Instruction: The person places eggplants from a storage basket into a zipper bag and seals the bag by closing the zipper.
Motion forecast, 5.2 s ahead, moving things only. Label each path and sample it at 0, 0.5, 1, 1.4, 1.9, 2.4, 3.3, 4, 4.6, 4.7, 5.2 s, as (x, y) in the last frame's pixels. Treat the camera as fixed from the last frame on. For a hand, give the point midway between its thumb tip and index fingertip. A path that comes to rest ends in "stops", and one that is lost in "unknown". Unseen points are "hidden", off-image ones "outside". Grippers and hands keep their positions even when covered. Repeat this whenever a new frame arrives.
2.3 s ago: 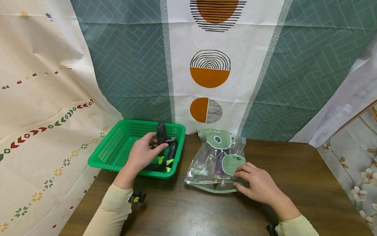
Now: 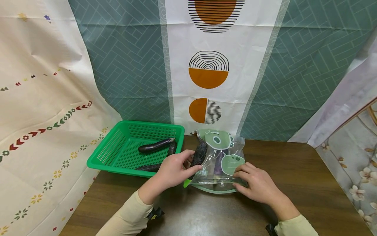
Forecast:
dark eggplant with bright green stem: (196, 162) (203, 169) (208, 176) (210, 183) (213, 188) (214, 191) (213, 192) (213, 190) stops
left hand: (197, 162) (204, 170) (210, 177) (212, 184) (212, 191) (212, 194) (210, 196) (208, 197) (201, 200) stops

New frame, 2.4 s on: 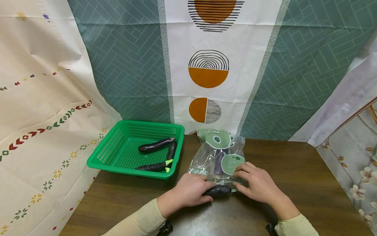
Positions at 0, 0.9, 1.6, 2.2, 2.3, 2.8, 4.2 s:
dark eggplant with bright green stem: (214, 191) (213, 191) (213, 189) (213, 189) (213, 189) (215, 189) (221, 182)
left hand: (212, 194) (210, 196) (208, 196) (201, 199) (200, 199) (199, 199) (209, 194)

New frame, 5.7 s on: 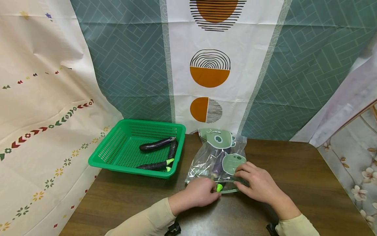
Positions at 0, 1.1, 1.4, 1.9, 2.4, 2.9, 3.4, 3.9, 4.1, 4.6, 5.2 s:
left hand: (213, 196) (217, 192) (222, 192) (223, 193) (221, 192) (215, 181) (201, 160) (189, 143) (183, 139) (174, 133) (165, 133)

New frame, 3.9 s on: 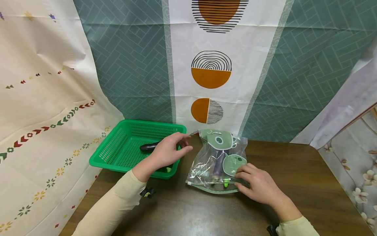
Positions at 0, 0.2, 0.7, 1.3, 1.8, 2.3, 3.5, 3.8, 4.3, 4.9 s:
left hand: (190, 144) (184, 139) (175, 134) (165, 133) (162, 140) (159, 145) (153, 154) (154, 156) (153, 157) (154, 152)

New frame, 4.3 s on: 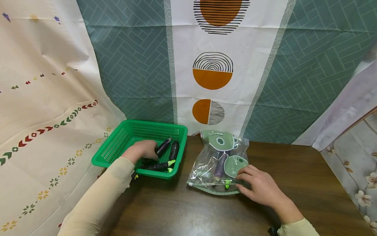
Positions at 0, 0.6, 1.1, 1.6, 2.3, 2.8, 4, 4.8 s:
glossy purple eggplant with pale stem: (160, 150) (160, 148) (162, 145) (165, 140) (169, 136) (171, 134) (185, 140) (200, 154)
left hand: (154, 158) (156, 152) (159, 149) (162, 145) (167, 141) (170, 139) (185, 146) (199, 161)

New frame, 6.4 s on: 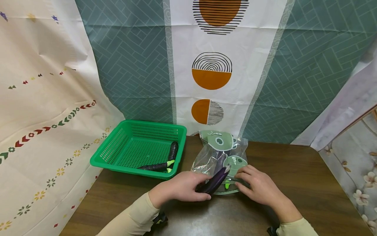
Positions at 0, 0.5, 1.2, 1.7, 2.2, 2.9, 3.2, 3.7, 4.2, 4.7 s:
glossy purple eggplant with pale stem: (214, 183) (212, 190) (209, 195) (207, 196) (204, 197) (201, 195) (203, 193) (207, 189) stops
left hand: (210, 189) (208, 196) (202, 204) (200, 205) (198, 207) (194, 206) (196, 204) (202, 199) stops

